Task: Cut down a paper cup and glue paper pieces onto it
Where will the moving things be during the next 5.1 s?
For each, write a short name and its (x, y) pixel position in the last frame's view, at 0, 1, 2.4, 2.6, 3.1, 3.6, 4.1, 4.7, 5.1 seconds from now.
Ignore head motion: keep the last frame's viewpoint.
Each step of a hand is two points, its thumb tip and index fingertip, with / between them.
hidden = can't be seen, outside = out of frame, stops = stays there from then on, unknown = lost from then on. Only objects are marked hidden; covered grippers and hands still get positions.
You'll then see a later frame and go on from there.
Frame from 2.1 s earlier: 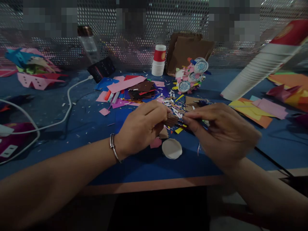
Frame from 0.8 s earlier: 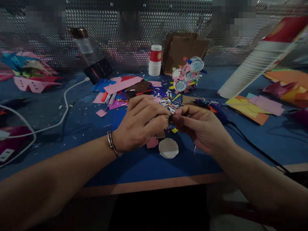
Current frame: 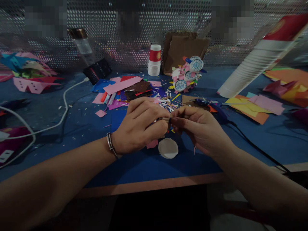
brown cardboard piece with blue paper strip: (169, 121) (169, 122) (162, 120) (162, 121) (158, 116) (154, 109) (154, 109) (157, 112) (157, 114)
left hand: (165, 123)/(162, 131) (166, 125)/(165, 133) (174, 131)/(161, 124) (171, 131)/(161, 125) (165, 123)/(158, 119) (161, 113)/(154, 111) (161, 113)/(153, 110) (166, 112)/(155, 113) (166, 111)/(154, 115)
right hand: (165, 123)/(173, 121) (165, 124)/(174, 123) (163, 122)/(170, 125) (163, 124)/(168, 125) (168, 116)/(171, 112) unknown

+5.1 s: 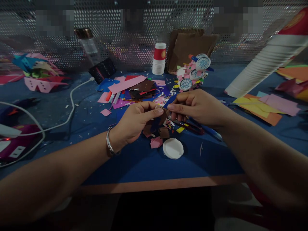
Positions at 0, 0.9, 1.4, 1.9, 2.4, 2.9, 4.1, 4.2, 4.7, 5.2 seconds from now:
brown cardboard piece with blue paper strip: (162, 113) (163, 114) (163, 114) (163, 116) (163, 110) (166, 104) (158, 107) stops
wide white paper cup bottom: (173, 148) (173, 148) (173, 148) (173, 148) (173, 148) (173, 151) (156, 108) (156, 108) (157, 112) (157, 112)
left hand: (172, 110)/(159, 114) (169, 112)/(162, 118) (168, 112)/(161, 118) (167, 111)/(160, 116) (160, 103)/(157, 102) (168, 154)/(179, 152) (165, 117)/(151, 83) (166, 117)/(155, 87) (165, 116)/(156, 105) (165, 116)/(157, 108)
right hand: (160, 110)/(173, 117) (159, 113)/(173, 121) (161, 108)/(173, 119) (167, 102)/(175, 108) (171, 103)/(173, 103) (176, 95)/(181, 94) (168, 101)/(171, 101) (167, 102)/(170, 102) (168, 101)/(172, 103) (166, 99)/(172, 103)

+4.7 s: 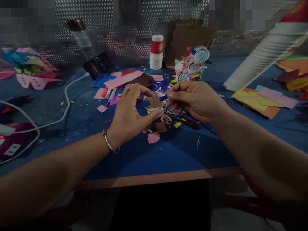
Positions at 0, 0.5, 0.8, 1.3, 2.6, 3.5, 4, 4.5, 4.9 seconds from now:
brown cardboard piece with blue paper strip: (155, 102) (156, 103) (158, 105) (158, 103) (159, 107) (159, 112) (138, 91) stops
wide white paper cup bottom: (154, 107) (154, 107) (155, 108) (156, 107) (158, 107) (159, 114) (138, 92) stops
small white paper cup bottom: hidden hidden hidden hidden hidden hidden (155, 111) (155, 110) (164, 102)
left hand: (161, 111)/(152, 99) (161, 111)/(153, 103) (162, 113)/(156, 106) (162, 111)/(155, 106) (164, 119)/(157, 87) (161, 107)/(160, 110) (139, 91)/(141, 88) (141, 92)/(142, 91) (141, 93)/(142, 88)
right hand: (164, 95)/(168, 97) (162, 94)/(169, 98) (158, 100)/(165, 100) (161, 100)/(164, 98) (157, 103)/(163, 102) (157, 105)/(161, 107) (160, 109)/(161, 109) (160, 113)/(162, 116) (170, 95)/(171, 99)

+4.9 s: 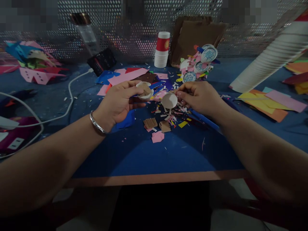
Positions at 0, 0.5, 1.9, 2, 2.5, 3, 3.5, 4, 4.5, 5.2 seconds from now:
brown cardboard piece with blue paper strip: (145, 90) (145, 91) (152, 108) (152, 108) hidden hidden hidden hidden hidden hidden
wide white paper cup bottom: (144, 91) (145, 92) hidden hidden (155, 102) (156, 102) (156, 97) (158, 95) (159, 96) (164, 101)
small white paper cup bottom: (169, 101) (168, 102) (162, 104) (162, 104) (163, 104) (163, 105) (162, 103) (163, 102) (164, 103) (169, 106)
left hand: (147, 90)/(148, 86) (147, 91)/(147, 86) (158, 99)/(160, 101) (158, 99)/(161, 101) (163, 104)/(163, 98) (164, 110)/(165, 98) (163, 109)/(161, 95) (163, 108)/(163, 96) (164, 110)/(163, 96) (169, 107)/(169, 95)
right hand: (175, 94)/(176, 98) (168, 107)/(169, 96) (164, 113)/(156, 100) (164, 113)/(156, 101) (165, 114)/(156, 98) (166, 113)/(157, 101) (164, 108)/(159, 99) (170, 97)/(165, 100) (170, 96)/(168, 101) (168, 98)/(172, 99)

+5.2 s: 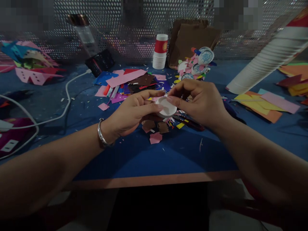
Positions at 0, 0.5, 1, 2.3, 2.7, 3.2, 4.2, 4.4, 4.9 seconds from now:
wide white paper cup bottom: (162, 103) (155, 105) (157, 106) (159, 108) (159, 108) (158, 99) (158, 101) (158, 100) (159, 102)
small white paper cup bottom: (167, 107) (160, 106) (160, 103) (162, 102) (162, 102) (163, 96) (162, 98) stops
left hand: (167, 109)/(167, 96) (158, 96)/(162, 100) (170, 114)/(165, 111) (173, 119)/(168, 115) (173, 119)/(166, 115) (168, 103)/(160, 96) (169, 102)/(167, 105) (170, 98)/(166, 103) (165, 97)/(164, 101)
right hand: (166, 99)/(170, 100) (162, 108)/(165, 107) (161, 111)/(167, 109) (164, 108)/(169, 111) (164, 109)/(168, 111) (165, 103)/(167, 103) (165, 108)/(164, 107) stops

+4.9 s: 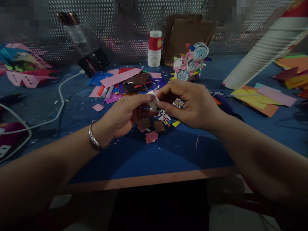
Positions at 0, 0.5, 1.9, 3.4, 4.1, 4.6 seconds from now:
small white paper cup bottom: (155, 97) (156, 97) (157, 95) (159, 97) (153, 98) (161, 105)
left hand: (157, 95)/(157, 99) (156, 95)/(157, 101) (162, 107)/(155, 87) (160, 112)/(160, 86) (158, 111)/(156, 91) (159, 116)/(163, 99)
right hand: (158, 105)/(158, 105) (157, 106)/(157, 105) (156, 103)/(163, 105) (160, 103)/(168, 108) (152, 110)/(159, 112) (158, 95)/(159, 95)

